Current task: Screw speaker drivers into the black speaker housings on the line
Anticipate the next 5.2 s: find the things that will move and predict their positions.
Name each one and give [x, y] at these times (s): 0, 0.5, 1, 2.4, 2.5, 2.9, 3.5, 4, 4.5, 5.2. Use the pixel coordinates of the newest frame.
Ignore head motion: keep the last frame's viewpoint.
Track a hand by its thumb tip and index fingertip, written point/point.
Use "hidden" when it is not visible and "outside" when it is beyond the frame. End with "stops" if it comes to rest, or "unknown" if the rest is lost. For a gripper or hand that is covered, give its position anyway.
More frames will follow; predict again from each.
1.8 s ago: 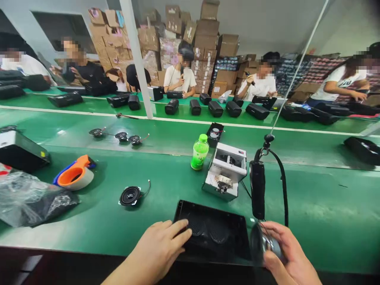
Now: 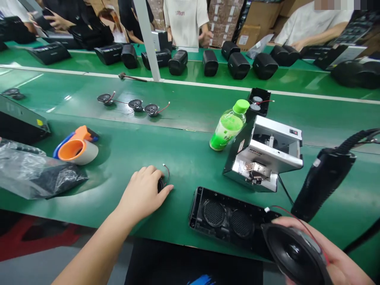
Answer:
round speaker driver with red wire: hidden [274, 238] [251, 232] [244, 223] [243, 222] [244, 222] stops
round speaker driver with red wire: [159, 184] [154, 188] [158, 186] [220, 214] stops
left hand: [168, 185]/[163, 181] [156, 180]/[155, 180] [166, 188]/[155, 188] [210, 223]/[227, 214] [208, 219]/[224, 212] [205, 222]/[215, 213] [209, 223]/[218, 209] [202, 216]/[217, 207] [205, 219]/[220, 209] [206, 224]/[215, 222]

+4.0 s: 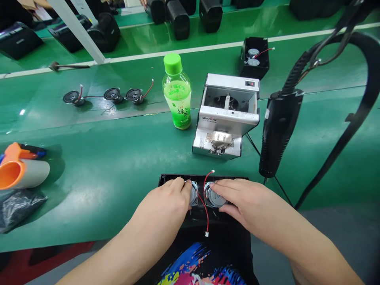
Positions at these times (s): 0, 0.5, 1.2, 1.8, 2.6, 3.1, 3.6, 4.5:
black corded electric screwdriver: [279, 134] [279, 134] [279, 134] [279, 134] [279, 134] [343, 134] hidden hidden
left hand: [174, 201]/[189, 188] [176, 203]/[191, 189] [179, 207]/[188, 202] [182, 199]/[189, 193] [203, 200]/[207, 190] [208, 202]/[218, 189] [218, 209]/[219, 188] [227, 211]/[219, 188]
right hand: [224, 202]/[209, 189] [225, 203]/[210, 190] [222, 203]/[210, 189] [220, 207]/[211, 191] [265, 155]/[314, 122] [346, 142]/[311, 126] unknown

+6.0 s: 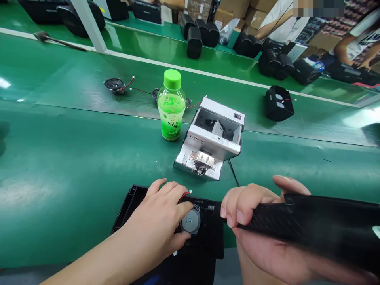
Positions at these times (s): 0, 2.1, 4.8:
black corded electric screwdriver: [309, 226] [237, 228] hidden
right hand: [362, 251]/[291, 178] [237, 204]/[216, 211] unknown

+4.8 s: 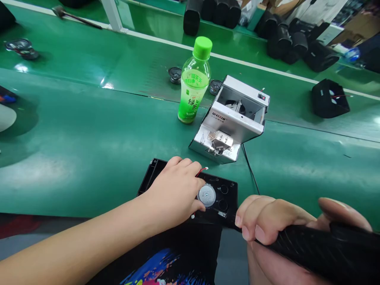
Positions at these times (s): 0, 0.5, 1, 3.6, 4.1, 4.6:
black corded electric screwdriver: hidden [284, 246] [297, 240] [333, 269] [305, 251] [298, 256]
left hand: [205, 206]/[199, 189] [205, 207]/[198, 191] [204, 209]/[200, 191] [201, 202]/[208, 190] stops

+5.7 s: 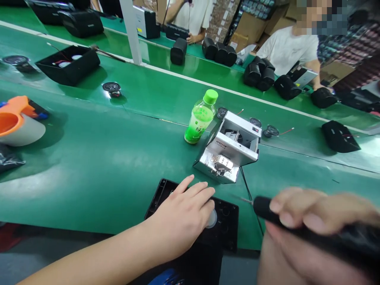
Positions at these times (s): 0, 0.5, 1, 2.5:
black corded electric screwdriver: hidden [284, 145] hidden [240, 192]
left hand: [208, 222]/[214, 208] [201, 238]/[198, 227] [202, 239]/[199, 228] [200, 239]/[197, 232]

